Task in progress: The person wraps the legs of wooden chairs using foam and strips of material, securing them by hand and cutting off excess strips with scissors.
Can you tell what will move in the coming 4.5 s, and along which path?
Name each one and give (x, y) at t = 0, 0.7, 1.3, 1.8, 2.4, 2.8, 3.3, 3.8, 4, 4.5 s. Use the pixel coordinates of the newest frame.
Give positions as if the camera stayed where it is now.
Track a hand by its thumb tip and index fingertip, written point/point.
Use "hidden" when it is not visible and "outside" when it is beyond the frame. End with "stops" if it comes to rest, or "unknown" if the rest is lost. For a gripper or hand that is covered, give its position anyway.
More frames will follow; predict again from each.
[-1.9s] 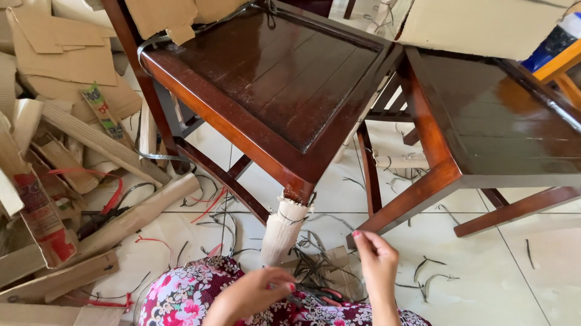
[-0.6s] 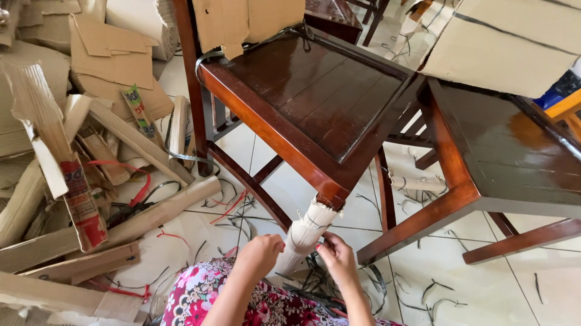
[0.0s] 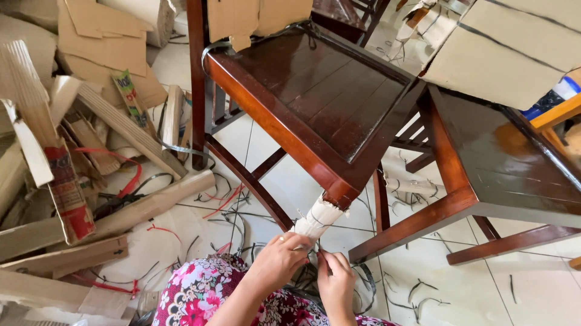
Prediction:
thin dark tying strip: (314, 247) (314, 263) (301, 239) (298, 245) (296, 246) (303, 246) (304, 240) (314, 246) (310, 244) (316, 245)
left hand: (307, 261)/(308, 256) (297, 252)/(311, 252) (293, 254)/(298, 223) (296, 257)/(298, 248) (283, 246)/(287, 250) (290, 254)/(296, 262) (277, 261)/(291, 269) (298, 255)/(316, 257) (303, 244)/(306, 246) (317, 248)/(314, 251)
right hand: (321, 257)/(319, 252) (309, 259)/(310, 253) (304, 251)/(306, 247) (307, 260)/(303, 255) (307, 258)/(307, 249) (322, 256)/(319, 254) (328, 239)/(324, 237) (320, 245)/(315, 242) stops

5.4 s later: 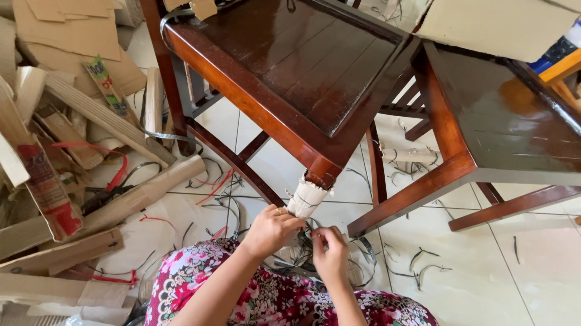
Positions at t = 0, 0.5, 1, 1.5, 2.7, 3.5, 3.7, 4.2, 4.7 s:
thin dark tying strip: (307, 229) (306, 228) (305, 225) (298, 222) (297, 221) (293, 222) (292, 226) (294, 224) (295, 222)
black-handled scissors: hidden hidden hidden hidden hidden (310, 269) (307, 273) (341, 265) (324, 251)
left hand: (291, 225)/(303, 225) (302, 231)/(307, 225) (297, 223)/(290, 232) (290, 234)/(291, 222) (279, 225)/(270, 223) (300, 236)/(304, 239) (297, 237)/(303, 242) (290, 238)/(299, 242) (295, 242)/(286, 254)
right hand: (316, 236)/(312, 234) (302, 236)/(302, 232) (306, 232)/(306, 230) (303, 232)/(301, 227) (321, 229)/(319, 224) (321, 269)/(317, 265) (323, 279)/(323, 281) (359, 288)/(355, 286) (344, 267)/(330, 261)

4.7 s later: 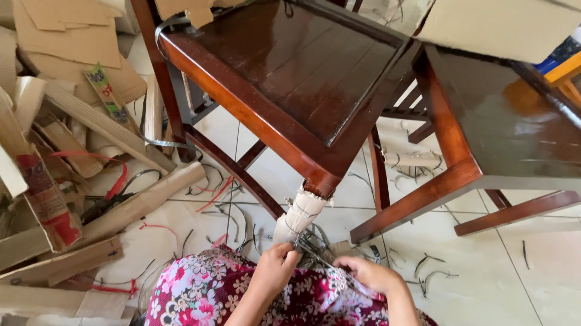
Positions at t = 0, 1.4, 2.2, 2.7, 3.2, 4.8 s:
thin dark tying strip: hidden hidden (325, 276) (329, 252) (314, 265) (324, 279)
black-handled scissors: (323, 261) (325, 285) stops
left hand: (294, 252)/(285, 265) (294, 281)/(298, 271) (317, 286)/(323, 282) (316, 281)/(321, 267) (313, 268)/(318, 270) (309, 262)/(313, 270)
right hand: (345, 277)/(331, 271) (334, 298)/(332, 293) (342, 289)/(328, 285) (327, 280)/(324, 276) (344, 274)/(338, 270) (342, 272)/(337, 270)

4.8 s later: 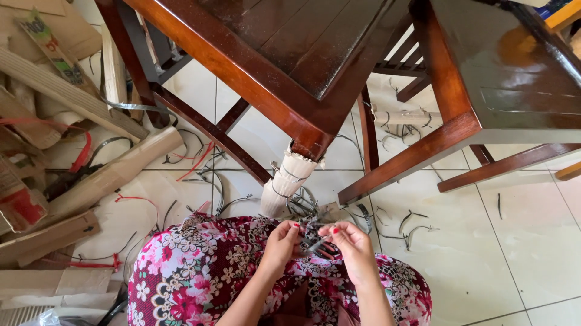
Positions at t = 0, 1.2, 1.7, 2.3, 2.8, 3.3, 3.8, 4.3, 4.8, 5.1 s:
thin dark tying strip: (313, 241) (443, 241) (361, 234) (333, 201) (320, 165) (280, 200) (277, 208) (284, 214) (286, 222) (287, 219)
left hand: (297, 226)/(302, 233) (306, 224)/(296, 217) (352, 228)/(355, 222) (298, 254)/(287, 246) (268, 163)/(277, 144) (237, 203)/(240, 193) (256, 198)/(260, 197) (257, 226)/(257, 227) (277, 217)/(288, 213) (287, 217)/(288, 219)
right hand: (331, 234)/(326, 231) (480, 273)/(461, 269) (370, 241)/(363, 238) (362, 189)/(360, 183) (321, 171)/(321, 176) (310, 182)/(314, 185) (291, 185)/(297, 188) (291, 215)/(289, 209) (288, 233)/(286, 230) (288, 228)/(289, 223)

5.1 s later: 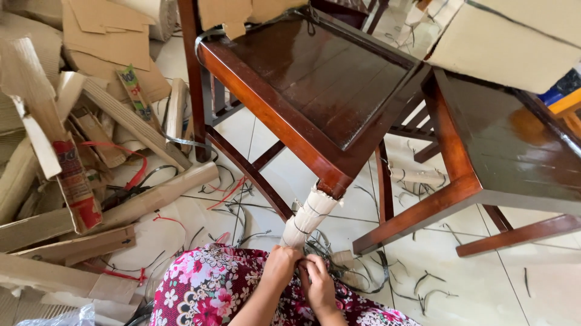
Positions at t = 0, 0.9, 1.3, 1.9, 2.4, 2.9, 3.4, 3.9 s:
thin dark tying strip: (300, 258) (302, 251) (296, 257) (296, 251) (286, 255) (294, 248) (295, 258) (297, 250)
left hand: (301, 256)/(302, 258) (296, 247)/(298, 249) (293, 256)/(294, 256) (282, 253)/(288, 260) (287, 256)/(288, 260) (278, 248)/(285, 247) (285, 264)/(275, 258) (292, 247)/(294, 249)
right hand: (301, 266)/(303, 262) (303, 262)/(300, 260) (301, 263)/(296, 260) (313, 259)/(309, 258) (290, 270)/(285, 270) (312, 258)/(310, 263) (301, 255)/(302, 256) (308, 257)/(307, 260)

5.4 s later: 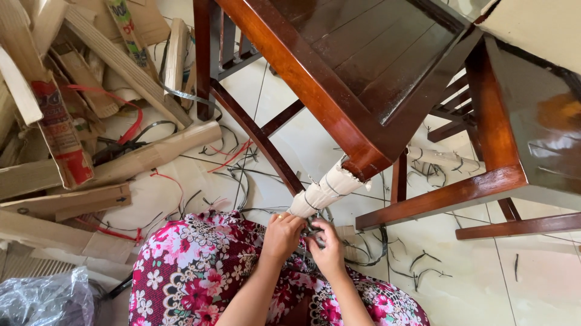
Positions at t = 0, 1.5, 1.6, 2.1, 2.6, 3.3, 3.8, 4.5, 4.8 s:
thin dark tying strip: (310, 233) (294, 227) (295, 224) (298, 227) (293, 225) (294, 227) (293, 224) stops
black-handled scissors: (299, 246) (299, 246) (299, 246) (307, 252) (313, 258) (338, 249) (336, 246) (330, 240) (329, 243)
left hand: (302, 223)/(303, 223) (291, 220)/(295, 227) (286, 218)/(291, 222) (296, 225)/(297, 224) (295, 229)/(298, 227) (300, 240)/(299, 242) (302, 242)/(299, 244) (305, 240)/(306, 245) (305, 242)/(305, 246)
right hand: (305, 240)/(311, 224) (301, 230)/(299, 228) (307, 227)/(307, 223) (305, 240)/(302, 235) (327, 265)/(324, 259) (351, 270)/(356, 251) (333, 265)/(351, 259) (328, 255)/(347, 251) (327, 262)/(344, 255)

